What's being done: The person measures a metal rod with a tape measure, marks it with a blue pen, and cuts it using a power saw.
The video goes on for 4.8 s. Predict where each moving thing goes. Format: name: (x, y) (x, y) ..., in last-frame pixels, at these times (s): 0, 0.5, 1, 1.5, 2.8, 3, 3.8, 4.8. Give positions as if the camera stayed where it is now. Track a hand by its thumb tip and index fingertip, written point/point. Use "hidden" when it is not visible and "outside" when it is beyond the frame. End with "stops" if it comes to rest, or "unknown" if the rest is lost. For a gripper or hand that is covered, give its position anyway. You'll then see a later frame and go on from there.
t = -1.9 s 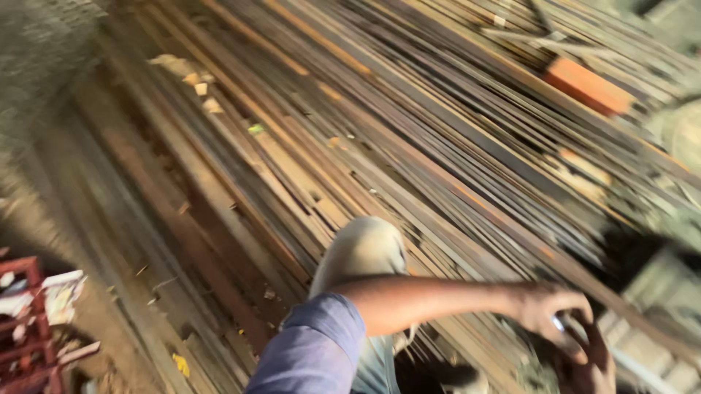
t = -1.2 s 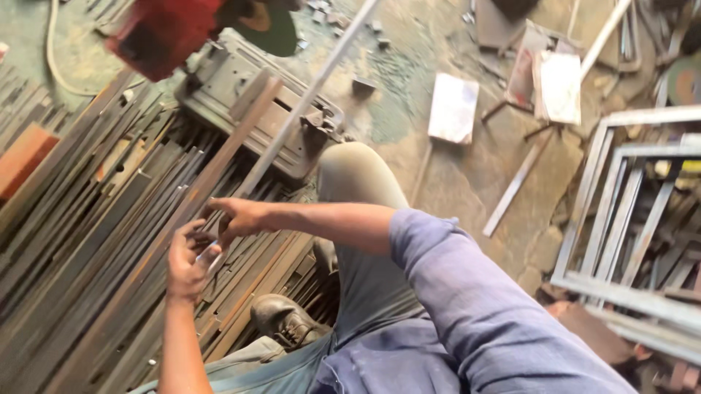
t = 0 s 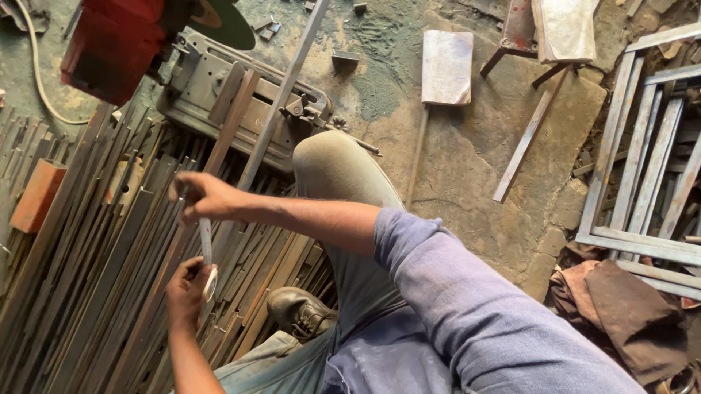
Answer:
blue and white tape measure: (209, 281) (201, 285) (198, 284) (200, 283) (204, 285) (204, 284) (207, 282) (194, 246)
left hand: (210, 268)/(206, 259) (198, 274)/(196, 268) (191, 271)/(189, 267) (193, 272)/(191, 267) (201, 270)/(199, 266) (203, 269)/(200, 264) (206, 268)/(204, 263) (187, 230)/(183, 227)
right hand: (183, 218)/(173, 201) (171, 194)/(169, 174) (180, 190)/(174, 167) (181, 186)/(176, 175) (449, 126)/(454, 119) (459, 133)/(461, 130) (457, 135)/(463, 126) (207, 222)/(195, 183)

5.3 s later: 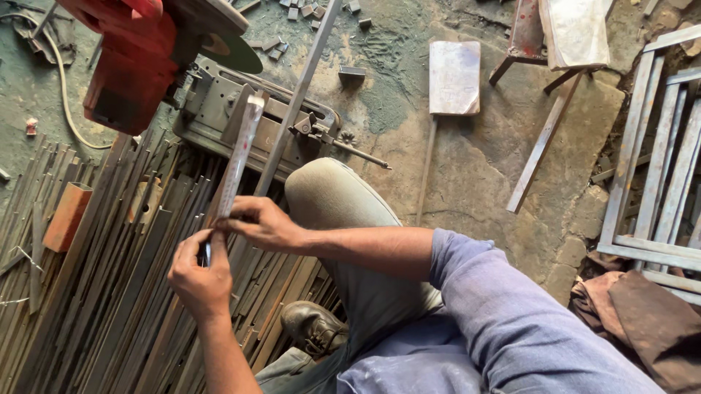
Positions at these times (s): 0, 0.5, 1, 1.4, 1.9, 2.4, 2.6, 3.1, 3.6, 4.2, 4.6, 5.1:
blue and white tape measure: (206, 252) (195, 284) (214, 293) (238, 242) (209, 291) (252, 239) (259, 244) (252, 274) (253, 271) (251, 271) (237, 271) (224, 279)
left hand: (218, 232)/(210, 231) (209, 268)/(198, 270) (220, 281)/(216, 279) (249, 234)/(241, 232) (215, 280)/(209, 281) (260, 230)/(254, 231) (267, 236)/(260, 235) (256, 262)/(252, 265) (258, 259)/(253, 263) (255, 259)/(250, 263) (241, 261)/(235, 264) (231, 265)/(224, 266)
right hand: (226, 226)/(215, 221) (306, 61)/(296, 70) (313, 93)/(312, 98) (291, 148)/(289, 155) (353, 58)/(346, 63) (298, 134)/(294, 136) (305, 114)/(302, 116) (304, 116)/(302, 119) (305, 113)/(302, 115) (303, 115)/(300, 117) (309, 124)/(305, 124) (441, 124)/(439, 120)

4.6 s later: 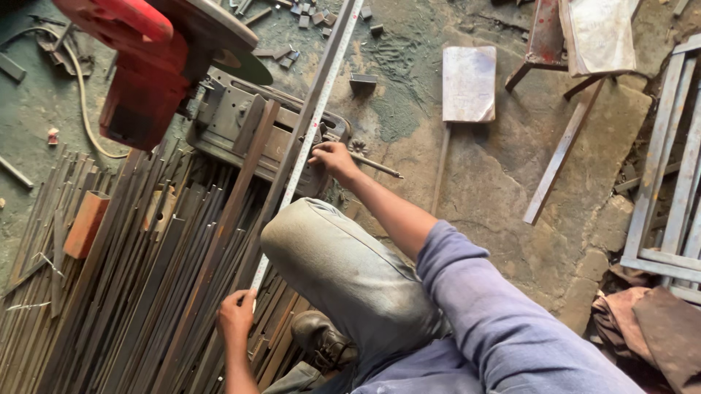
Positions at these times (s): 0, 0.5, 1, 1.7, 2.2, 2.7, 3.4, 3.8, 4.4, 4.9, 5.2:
blue and white tape measure: (249, 301) (237, 307) (237, 306) (238, 304) (240, 303) (241, 304) (244, 302) (243, 304) (244, 310) (245, 313) (245, 315)
left hand: (253, 290)/(248, 292) (243, 293)/(238, 294) (244, 293)/(237, 294) (245, 292)/(239, 292) (247, 291)/(241, 292) (248, 292)/(242, 292) (250, 291)/(244, 292) (250, 292)/(244, 293) (250, 289)/(231, 283) (248, 286)/(243, 281) (250, 302)/(249, 303)
right hand: (315, 150)/(311, 150) (451, 141)/(449, 136) (495, 169)/(492, 163) (493, 167)/(492, 162) (491, 163)/(491, 156) (487, 161)/(485, 153) (462, 177)/(466, 170) (404, 156)/(402, 158) (186, 346)/(171, 331) (234, 313)/(226, 300) (244, 306)/(254, 293)

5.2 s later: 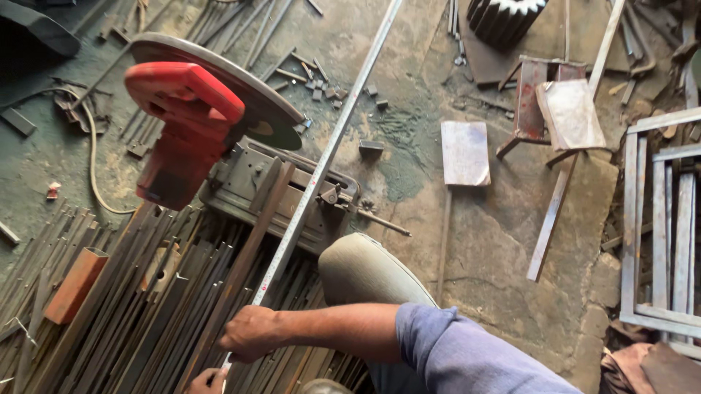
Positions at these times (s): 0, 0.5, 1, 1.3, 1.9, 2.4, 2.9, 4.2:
blue and white tape measure: (220, 379) (220, 375) (214, 367) (217, 370) (226, 373) (230, 378) (226, 362) outside
left hand: (229, 363)/(226, 365) (230, 359)/(227, 366) (226, 353)/(221, 358) (227, 359)/(222, 365) (234, 364)/(230, 370) (238, 369)/(234, 373) (234, 353)/(226, 356) outside
right hand: (235, 361)/(246, 347) (260, 339)/(261, 327) (253, 368)/(268, 362) (266, 360)/(278, 362) (251, 353)/(264, 357) (256, 354)/(260, 362) (289, 275)/(282, 280) (261, 326)/(258, 324)

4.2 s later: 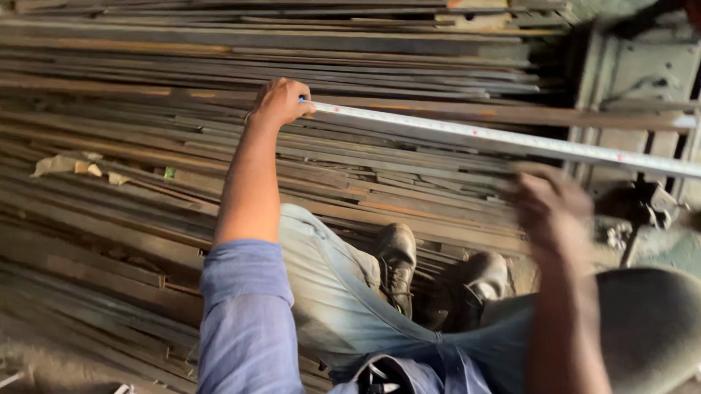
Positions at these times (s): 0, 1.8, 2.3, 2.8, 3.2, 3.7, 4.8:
blue and white tape measure: (301, 102) (298, 80) (391, 158) (411, 177) (395, 168) hidden (479, 228)
long grey square metal tube: (613, 162) (613, 162) (613, 162) (613, 162) (613, 162) (613, 162) (563, 144)
left hand: (314, 108)/(307, 102) (311, 89)/(306, 77) (397, 157)/(399, 153) (407, 169)/(402, 162) (404, 175)/(400, 168) (443, 213)/(438, 185) (393, 115)/(393, 113)
right hand: (528, 179)/(520, 169) (700, 219)/(694, 213) (696, 206)/(689, 202) outside/(700, 191) (697, 203)/(691, 196) (695, 218)/(698, 204) (587, 203)/(603, 192)

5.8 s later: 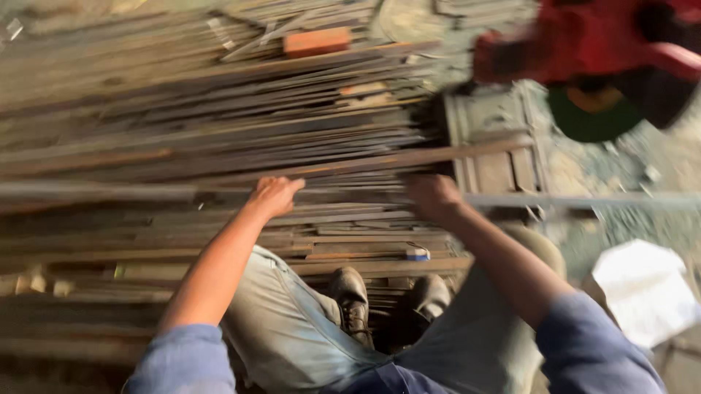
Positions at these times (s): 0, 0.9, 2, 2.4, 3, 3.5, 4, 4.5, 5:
blue and white tape measure: (417, 255) (417, 255) (417, 255) (417, 255) (417, 255) (417, 255) (402, 245) (374, 218) (336, 184)
long grey square metal tube: (329, 197) (282, 187) hidden hidden hidden hidden hidden hidden hidden
long rusty brown square metal tube: (296, 173) (296, 173) (293, 166) (297, 166) (326, 180) (381, 169) (452, 173) stops
left hand: (290, 194)/(304, 182) (119, 165)/(109, 149) (278, 185)/(278, 157) (283, 172)/(283, 160) (319, 183)/(323, 173) (398, 199)/(405, 185) (389, 252)/(406, 238) (357, 204)/(357, 192) (323, 173)/(324, 164)
right hand: (413, 209)/(412, 187) (432, 206)/(419, 195) (338, 238)/(342, 226) (329, 248)/(329, 243) (316, 247)/(315, 242) (320, 271)/(321, 271) (314, 293)/(316, 292) (343, 186)/(343, 180) (343, 174)/(345, 160)

